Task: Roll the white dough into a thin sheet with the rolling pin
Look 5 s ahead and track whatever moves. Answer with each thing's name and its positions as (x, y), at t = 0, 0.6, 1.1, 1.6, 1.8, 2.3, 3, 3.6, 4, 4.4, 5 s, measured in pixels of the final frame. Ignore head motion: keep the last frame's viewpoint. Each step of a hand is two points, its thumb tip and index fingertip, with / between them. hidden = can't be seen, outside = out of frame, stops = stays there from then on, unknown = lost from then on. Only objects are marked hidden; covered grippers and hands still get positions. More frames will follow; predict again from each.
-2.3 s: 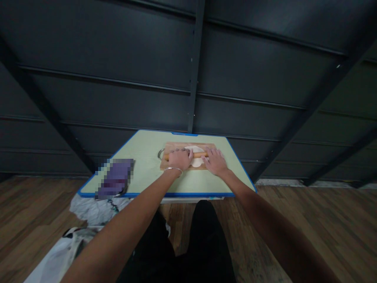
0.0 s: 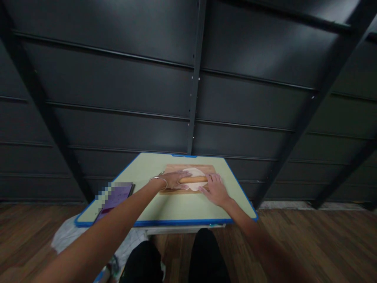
left hand: (188, 189)/(191, 175) (190, 188)/(191, 173) (191, 190)/(190, 174) (188, 177)/(189, 172) (186, 175)/(185, 171) (186, 177)/(184, 177) (188, 181)/(185, 181) (193, 190)/(188, 182) (191, 187)/(186, 177) (188, 181)/(187, 175) (190, 172)/(189, 169)
right hand: (199, 187)/(204, 176) (200, 188)/(205, 176) (201, 188)/(205, 176) (198, 190)/(204, 176) (199, 188)/(204, 177) (202, 164)/(205, 167) (198, 172)/(199, 171) (201, 174)/(202, 171) (202, 178)/(202, 175) (201, 178)/(201, 176) (200, 177)/(198, 173)

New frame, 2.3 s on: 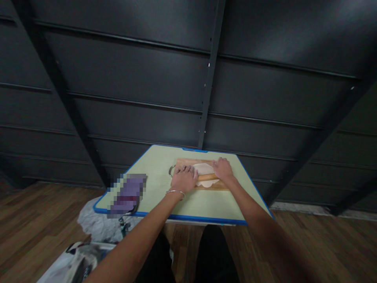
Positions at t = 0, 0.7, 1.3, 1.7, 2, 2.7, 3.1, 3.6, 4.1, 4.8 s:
wooden rolling pin: (203, 178) (203, 179) (203, 182) (204, 182) (203, 180) (206, 177) (207, 175) (208, 173) (213, 173) (215, 174)
left hand: (197, 172)/(195, 171) (199, 176)/(196, 175) (205, 186)/(199, 177) (202, 182)/(197, 172) (200, 176)/(198, 170) (201, 166)/(200, 164) (203, 161)/(199, 165) (206, 156)/(204, 159) (208, 150)/(203, 157) (210, 146)/(206, 154)
right hand: (213, 160)/(216, 162) (209, 168)/(209, 166) (212, 170)/(213, 167) (214, 174)/(213, 171) (212, 174)/(211, 171) (211, 172)/(209, 168) (213, 171)/(209, 167) (213, 165)/(214, 159) (216, 159)/(217, 153) (212, 165)/(211, 160)

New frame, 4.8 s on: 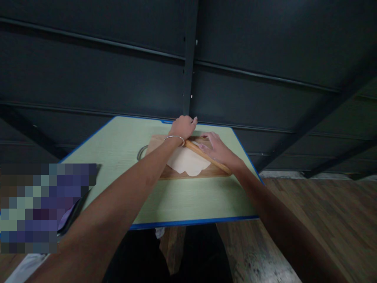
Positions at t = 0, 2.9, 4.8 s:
wooden rolling pin: (203, 155) (204, 160) (199, 162)
left hand: (197, 118)/(192, 128) (206, 128)/(202, 131) (199, 136)/(194, 136)
right hand: (199, 145)/(198, 138) (205, 140)/(204, 137) (195, 159)/(187, 149)

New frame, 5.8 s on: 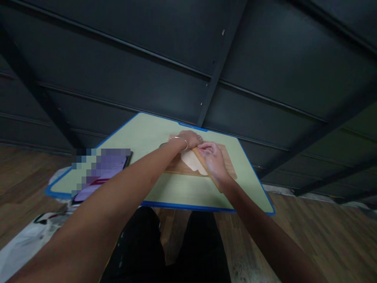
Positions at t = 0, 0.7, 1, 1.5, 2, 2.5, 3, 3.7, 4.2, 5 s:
wooden rolling pin: (204, 164) (198, 157) (198, 156) (195, 155) (193, 159) (195, 163) (196, 163) (195, 159) (194, 157) (198, 152)
right hand: (201, 150)/(201, 147) (210, 148)/(207, 147) (211, 144)/(208, 143) (206, 139)/(210, 142) (206, 147)/(208, 148) (209, 154)/(210, 152) (206, 155)/(206, 150) (207, 148)/(209, 147) (210, 144)/(212, 144) (211, 135)/(212, 135)

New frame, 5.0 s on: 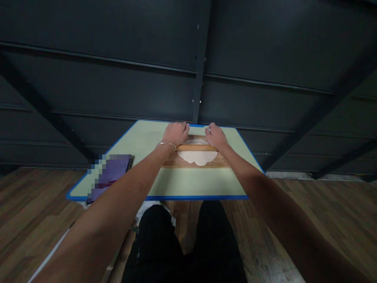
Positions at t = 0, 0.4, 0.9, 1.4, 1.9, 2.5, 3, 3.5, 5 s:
right hand: (207, 129)/(208, 129) (204, 124)/(205, 124) (200, 120)/(201, 123) (198, 122)/(198, 126) (196, 122)/(196, 127) stops

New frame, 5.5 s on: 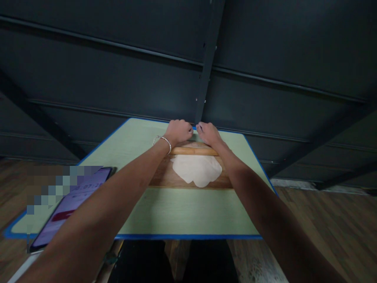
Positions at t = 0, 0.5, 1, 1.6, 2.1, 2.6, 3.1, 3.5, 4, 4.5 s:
wooden rolling pin: (195, 151) (195, 152) (195, 152) (195, 155) (195, 156) (193, 157) (194, 158) (193, 160) stops
left hand: (189, 130)/(187, 132) (190, 131)/(187, 132) (189, 131)/(186, 133) (190, 131)/(187, 133) (191, 132)/(187, 135) (191, 131)/(186, 134) (190, 134)/(186, 137) (189, 134)/(186, 137) (188, 136)/(185, 139) (190, 139)/(186, 142)
right hand: (197, 126)/(198, 130) (197, 126)/(198, 131) (196, 127)/(197, 131) (197, 127)/(198, 131) (196, 129)/(197, 132) (196, 131)/(197, 133) (196, 132)/(197, 135) (194, 136)/(195, 139) (194, 138)/(194, 144) (195, 142)/(196, 150)

